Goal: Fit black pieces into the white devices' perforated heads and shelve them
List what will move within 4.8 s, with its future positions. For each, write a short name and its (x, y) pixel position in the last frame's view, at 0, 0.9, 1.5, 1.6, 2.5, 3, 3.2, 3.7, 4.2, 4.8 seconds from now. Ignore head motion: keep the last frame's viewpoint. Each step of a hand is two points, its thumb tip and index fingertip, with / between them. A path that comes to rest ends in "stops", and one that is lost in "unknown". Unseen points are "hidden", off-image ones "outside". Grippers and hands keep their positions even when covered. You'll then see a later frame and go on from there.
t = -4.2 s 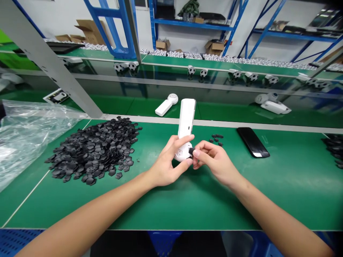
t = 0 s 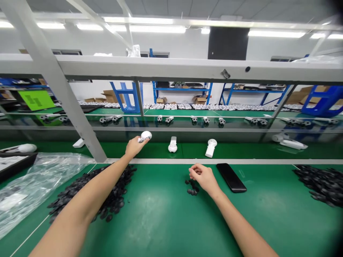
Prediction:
white round-headed device: (143, 138) (147, 181) (144, 198) (144, 198) (149, 198) (150, 199) (148, 197) (146, 194) (156, 183) (160, 185)
black pentagon piece: hidden (177, 179) (166, 190) (166, 191) hidden hidden (167, 189) (161, 183) hidden hidden
left hand: (150, 140)/(144, 141) (155, 173)/(162, 177) (165, 182)/(164, 177) (164, 181)/(165, 178) (175, 190)/(168, 183) (170, 186)/(170, 182) (164, 180)/(167, 182) (158, 174)/(165, 184) (163, 190)/(159, 171) (174, 202)/(165, 174)
right hand: (191, 168)/(191, 173) (177, 180)/(179, 184) (167, 191)/(168, 195) (167, 191)/(169, 195) (173, 190)/(169, 177) (180, 178)/(177, 178) (193, 176)/(192, 176) (192, 179)/(193, 181) (168, 193)/(171, 196) (166, 195)/(174, 199)

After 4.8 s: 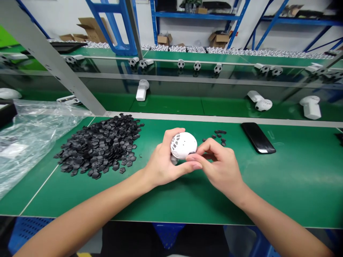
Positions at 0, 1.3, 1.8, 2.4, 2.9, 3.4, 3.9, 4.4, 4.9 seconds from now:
white round-headed device: (183, 146) (169, 133) (177, 140) (179, 141) (179, 142) (178, 142) (177, 140) (174, 138) (171, 133)
left hand: (198, 164)/(183, 131) (179, 145)/(169, 121) (184, 155)/(181, 131) (194, 163)/(183, 135) (197, 166)/(184, 137) (197, 162)/(183, 138) (189, 155)/(182, 137) (184, 150)/(180, 137) (181, 141)/(176, 126)
right hand: (188, 156)/(197, 161) (215, 136)/(215, 137) (188, 154)/(190, 155) (186, 154)/(191, 157) (182, 157)/(192, 160) (184, 155)/(196, 154) (189, 156)/(188, 153) (208, 138)/(205, 138) (205, 144)/(205, 145)

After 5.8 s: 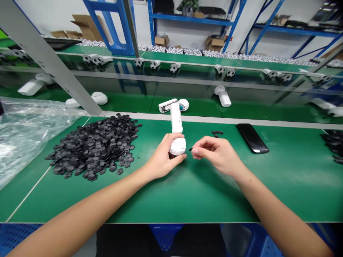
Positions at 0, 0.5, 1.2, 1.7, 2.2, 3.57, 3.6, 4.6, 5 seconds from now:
white round-headed device: (177, 130) (182, 130) (182, 131) (184, 134) (186, 139) (191, 135) (192, 136) (190, 138) (197, 43)
black pentagon piece: (191, 149) (184, 154) (186, 155) (185, 157) (184, 158) hidden hidden hidden hidden
left hand: (185, 156)/(184, 138) (192, 163)/(189, 142) (195, 167)/(190, 143) (194, 166)/(190, 151) (193, 160)/(191, 150) (187, 159)/(186, 139) (187, 159)/(187, 140) (193, 160)/(187, 143) (162, 92)/(156, 90)
right hand: (192, 150)/(193, 152) (184, 155)/(189, 158) (183, 158)/(191, 161) (183, 159)/(194, 163) (189, 151)/(194, 158) (187, 154)/(188, 154) (186, 154)/(187, 154) (184, 154)/(190, 155) (211, 134)/(208, 138)

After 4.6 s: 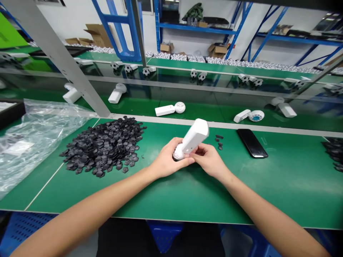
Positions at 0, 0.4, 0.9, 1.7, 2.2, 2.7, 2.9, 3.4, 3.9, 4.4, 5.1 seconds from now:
white round-headed device: (191, 141) (197, 67) (211, 98) stops
white round-headed device: (170, 109) (170, 109) (182, 111) (170, 148) (173, 148) (175, 152) (176, 155) (177, 157) (174, 160) (179, 164) (182, 210)
black pentagon piece: hidden hidden hidden hidden hidden hidden (191, 146) (186, 145) (184, 146) hidden hidden
left hand: (193, 162)/(188, 146) (166, 98)/(161, 96) (193, 110)/(188, 106) (190, 142)/(185, 143) (190, 140)/(185, 142) (189, 138)/(187, 140) (188, 137)/(186, 142) (184, 137)/(182, 140) (182, 136)/(184, 144) (181, 136)/(190, 150) (190, 231)/(198, 217)
right hand: (185, 155)/(191, 157) (211, 138)/(209, 142) (201, 153)/(210, 155) (204, 146)/(206, 154) (204, 153)/(201, 152) (198, 154)/(195, 152) (195, 148)/(191, 148) (187, 147)/(189, 153) (188, 146)/(189, 135) (189, 144)/(185, 132) (216, 180)/(182, 193)

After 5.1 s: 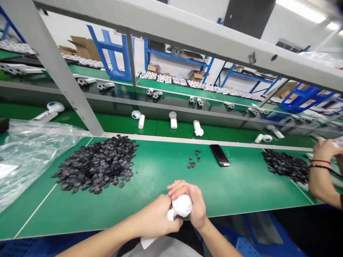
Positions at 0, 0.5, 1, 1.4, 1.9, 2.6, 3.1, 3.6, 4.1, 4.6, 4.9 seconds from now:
white round-headed device: (171, 213) (156, 157) (157, 156) (162, 160) (166, 159) (171, 163) (153, 157) (162, 155) (160, 155) (163, 158) (164, 158)
black pentagon piece: hidden hidden (167, 159) (169, 164) (171, 163) (160, 164) (153, 164) hidden hidden hidden hidden
black pentagon piece: hidden hidden hidden hidden hidden hidden hidden hidden (173, 161) (170, 166) (169, 168)
left hand: (178, 221)/(183, 211) (164, 155)/(158, 148) (160, 160)/(154, 147) (171, 170)/(160, 149) (174, 169)/(166, 150) (181, 175)/(172, 154) (160, 160)/(156, 151) (170, 164)/(162, 149) (168, 165)/(162, 150) (174, 173)/(164, 153) (173, 174)/(164, 155)
right hand: (193, 183)/(173, 194) (189, 169)/(187, 166) (168, 160)/(167, 161) (167, 166)/(171, 167) (169, 165)/(170, 150) (175, 170)/(174, 157) (200, 148)/(199, 149) (197, 143)/(196, 144) (174, 162)/(172, 162) (170, 167)/(172, 169) (167, 169)/(173, 169)

